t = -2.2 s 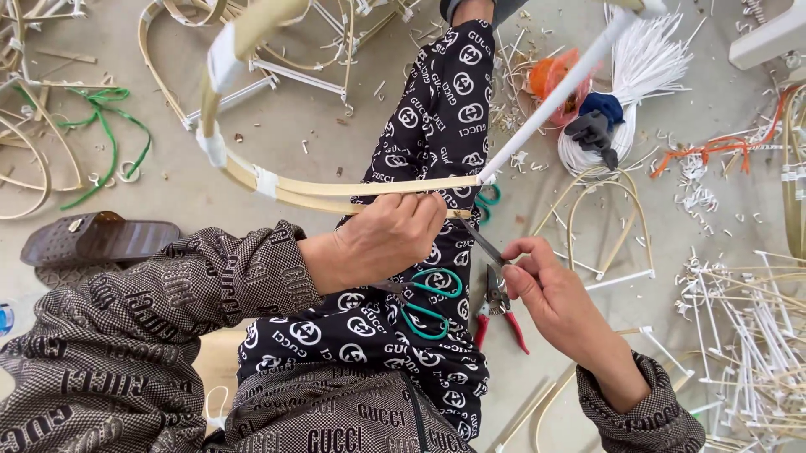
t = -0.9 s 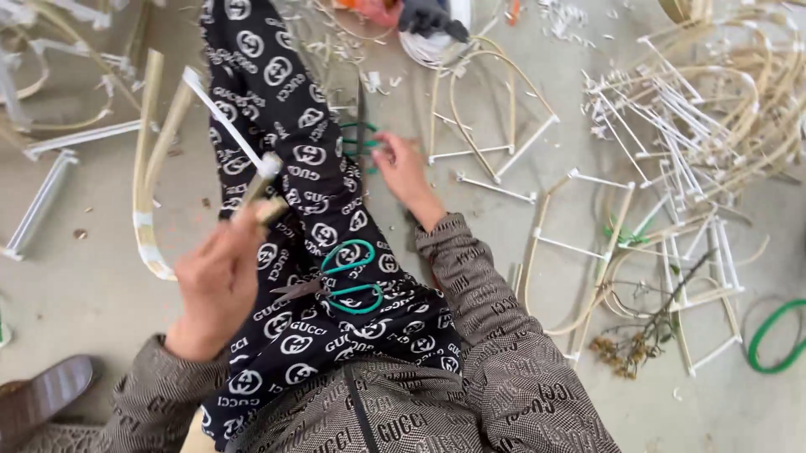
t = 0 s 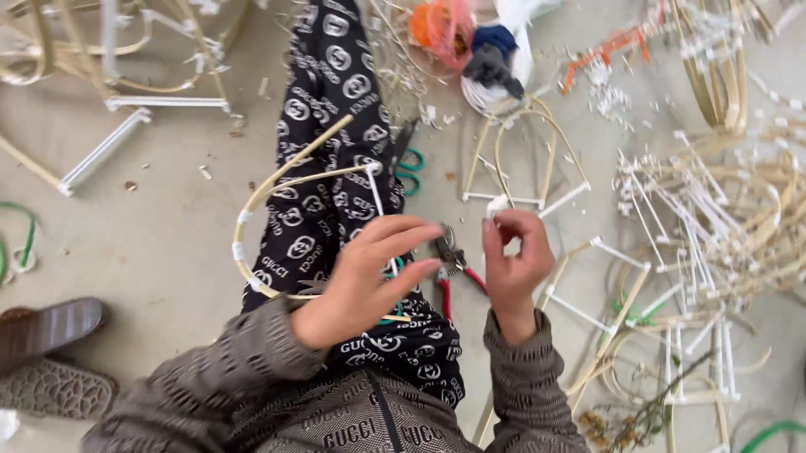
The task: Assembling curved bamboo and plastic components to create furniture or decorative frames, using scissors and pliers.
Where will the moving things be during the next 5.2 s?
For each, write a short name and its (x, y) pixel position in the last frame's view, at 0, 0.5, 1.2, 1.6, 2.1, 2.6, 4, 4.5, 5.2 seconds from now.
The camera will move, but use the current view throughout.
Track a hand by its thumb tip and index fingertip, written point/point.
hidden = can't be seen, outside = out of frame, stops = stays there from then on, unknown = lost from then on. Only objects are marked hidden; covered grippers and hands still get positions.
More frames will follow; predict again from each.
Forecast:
curved bamboo frame with white crossbar: (296, 214) (296, 214) (296, 214) (296, 214) (296, 214) (296, 214) (278, 294) (243, 281) (272, 318)
white wrapped stick: (497, 209) (290, 259) (264, 267) (277, 293) (255, 282) (256, 278) (347, 163) (340, 148) (291, 228)
left hand: (428, 265)/(433, 228) (375, 219)/(382, 199) (366, 251)/(378, 229) (371, 288)/(380, 278) (353, 251)/(351, 241) (360, 259)/(350, 252) (389, 137)/(413, 125) (409, 118)/(442, 113) (383, 236)/(388, 214)
right hand: (488, 220)/(498, 218) (393, 236)/(415, 205) (389, 264)/(397, 258) (474, 142)/(467, 141) (371, 256)/(373, 238) (378, 256)/(376, 245) (424, 147)/(430, 142) (443, 122)/(455, 120) (394, 210)/(402, 206)

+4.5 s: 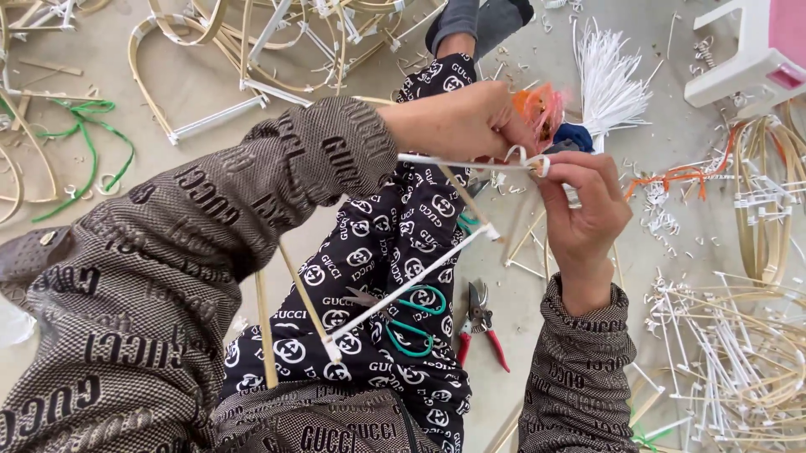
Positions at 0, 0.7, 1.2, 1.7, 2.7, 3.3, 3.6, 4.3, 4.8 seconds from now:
curved bamboo frame with white crossbar: (353, 245) (333, 296) (339, 293) (343, 295) (328, 319) (324, 308) (322, 304) (320, 327) (313, 316)
white wrapped stick: (466, 164) (382, 223) (384, 212) (382, 210) (369, 237) (370, 224) (365, 223) (372, 243) (359, 234)
left hand: (509, 161)/(536, 164) (443, 256)/(452, 239) (460, 260)/(461, 254) (458, 253)/(476, 242) (450, 271)/(463, 261) (442, 254)/(466, 241) (441, 253)/(455, 245) (455, 299)/(464, 286) (442, 268)/(455, 259)
right hand: (536, 171)/(549, 171) (459, 236)/(468, 235) (478, 237)/(480, 235) (473, 256)/(474, 267) (473, 269)/(472, 261) (455, 268)/(444, 259) (453, 296)/(448, 282) (493, 251)/(488, 269) (459, 297)/(449, 313)

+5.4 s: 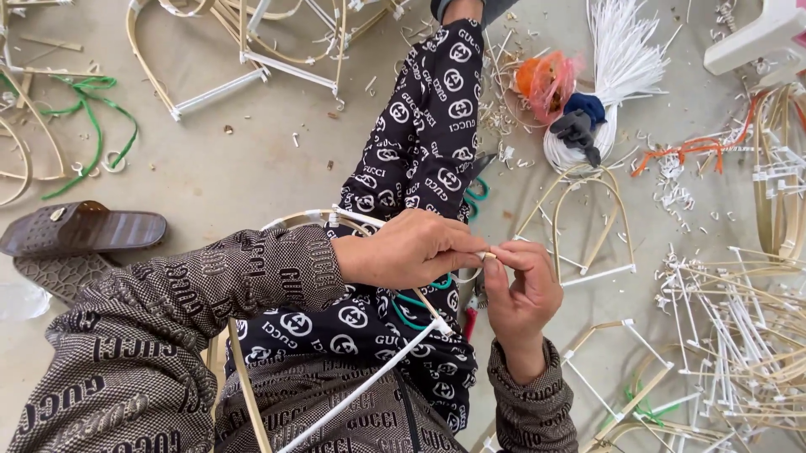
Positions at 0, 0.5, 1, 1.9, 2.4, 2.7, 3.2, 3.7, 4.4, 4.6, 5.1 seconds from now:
curved bamboo frame with white crossbar: (334, 308) (327, 297) (328, 292) (339, 311) (332, 297) (328, 299) (328, 301) (327, 303) (327, 304) (327, 304) (334, 302)
white wrapped stick: (384, 224) (374, 208) (368, 209) (387, 223) (378, 215) (376, 216) (373, 215) (376, 213) (380, 213) (371, 212) (370, 217)
left hand: (472, 262)/(487, 253) (458, 241)/(473, 236) (453, 235)/(461, 228) (474, 276)/(484, 262) (467, 239)/(479, 231) (466, 243)/(481, 235) (467, 241)/(479, 231) (469, 244)/(481, 235) (469, 256)/(484, 245) (467, 248)/(482, 239) (475, 242)/(491, 236)
right hand: (491, 258)/(497, 250) (472, 272)/(460, 266) (477, 263)/(472, 246) (506, 237)/(512, 239) (490, 256)/(494, 235) (481, 252)/(480, 243) (482, 264)/(480, 253) (489, 256)/(491, 257) (486, 256)/(500, 247) (488, 259)/(503, 241) (489, 243)/(502, 245)

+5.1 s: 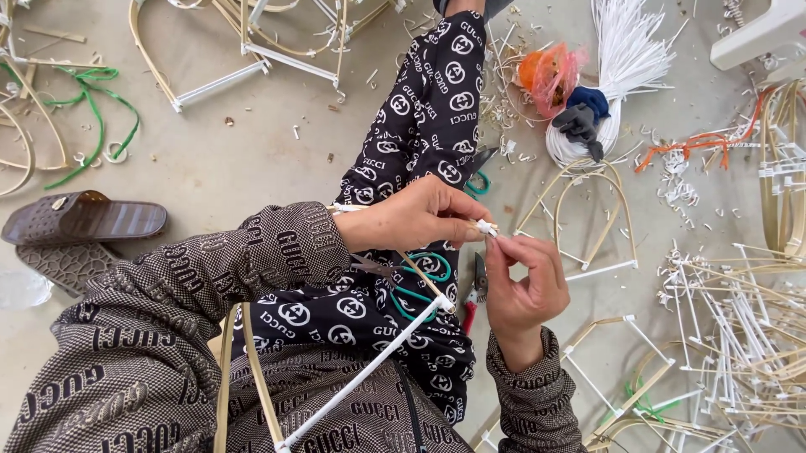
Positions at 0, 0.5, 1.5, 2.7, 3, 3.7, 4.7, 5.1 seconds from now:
white wrapped stick: (371, 210) (370, 208) (376, 217) (378, 204) (381, 205) (385, 206) (388, 211) (393, 211)
left hand: (477, 236)/(494, 230) (474, 234)/(490, 227) (475, 251)/(489, 244) (475, 250)/(484, 234) (478, 252)/(490, 240) (470, 270)/(481, 258) (477, 266)/(474, 260) (479, 267)/(481, 257)
right hand: (492, 238)/(505, 239) (485, 237)/(498, 237) (487, 252)/(497, 253) (494, 255)/(493, 255) (495, 256)/(497, 256) (491, 268)/(497, 254) (489, 258)/(493, 248) (496, 248)/(504, 241)

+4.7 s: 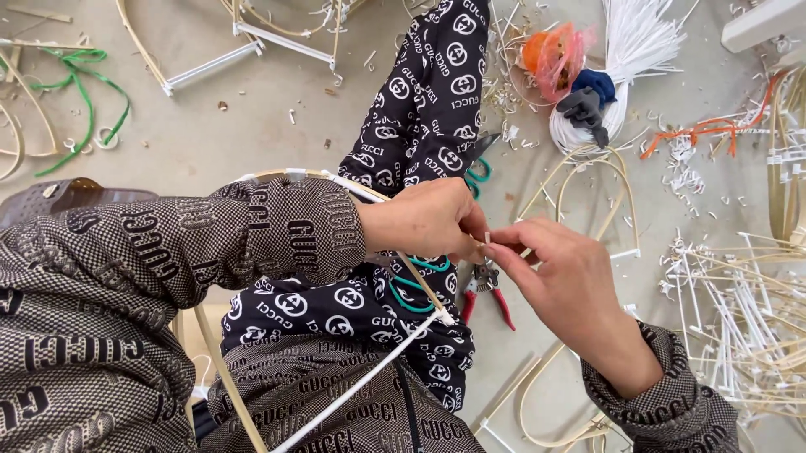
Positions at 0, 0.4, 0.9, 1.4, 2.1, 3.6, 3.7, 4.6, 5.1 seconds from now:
curved bamboo frame with white crossbar: (325, 296) (325, 295) (325, 294) (328, 289) (296, 295) hidden hidden hidden hidden
white wrapped stick: (387, 200) (391, 201) (387, 197) (382, 194) (328, 188) hidden hidden hidden hidden
green-handled scissors: (409, 279) (409, 279) (409, 279) (409, 279) (401, 290) (427, 280) (425, 283) stops
curved bamboo frame with two white crossbars: hidden hidden hidden hidden hidden hidden hidden (384, 180) (348, 167)
left hand: (478, 258)/(475, 251) (480, 259)/(482, 249) (481, 251)/(476, 244) (488, 244)/(464, 237) (420, 215)/(431, 201) unknown
right hand: (490, 250)/(495, 240) (498, 239)/(506, 232) (495, 241)/(497, 232) (493, 223)/(503, 218) (409, 303)/(408, 270) (442, 289)/(442, 253) (425, 264)/(423, 234) (434, 164)/(434, 161) (395, 203)/(399, 194)

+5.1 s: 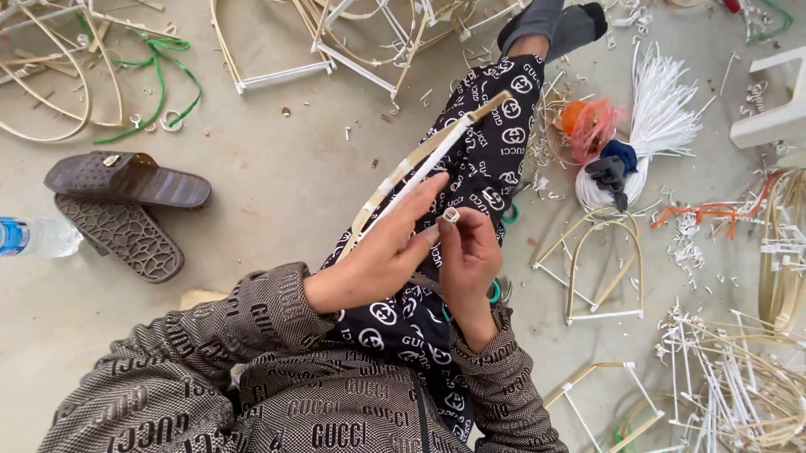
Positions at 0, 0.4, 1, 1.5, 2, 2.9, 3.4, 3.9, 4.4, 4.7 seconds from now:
curved bamboo frame with two white crossbars: (416, 182) (421, 193) (428, 212) (421, 202) (423, 204) (421, 204) (438, 226) (455, 271) (414, 299) (402, 335)
left hand: (436, 244)/(450, 181) (447, 237)/(461, 239) (459, 264)/(467, 262) (451, 255)/(454, 253) (447, 244)/(452, 236) (451, 258)/(460, 252) (467, 242)/(501, 176) (502, 200)/(519, 192) (457, 215)/(470, 210) (451, 251)/(474, 248)
right hand: (446, 224)/(451, 215) (459, 237)/(465, 230) (467, 227)/(467, 220) (605, 172)/(612, 172) (459, 242)/(464, 235) (466, 252)/(471, 244) (495, 262)/(500, 252) (520, 289)/(523, 281) (493, 277)/(501, 276) (488, 289)/(495, 287)

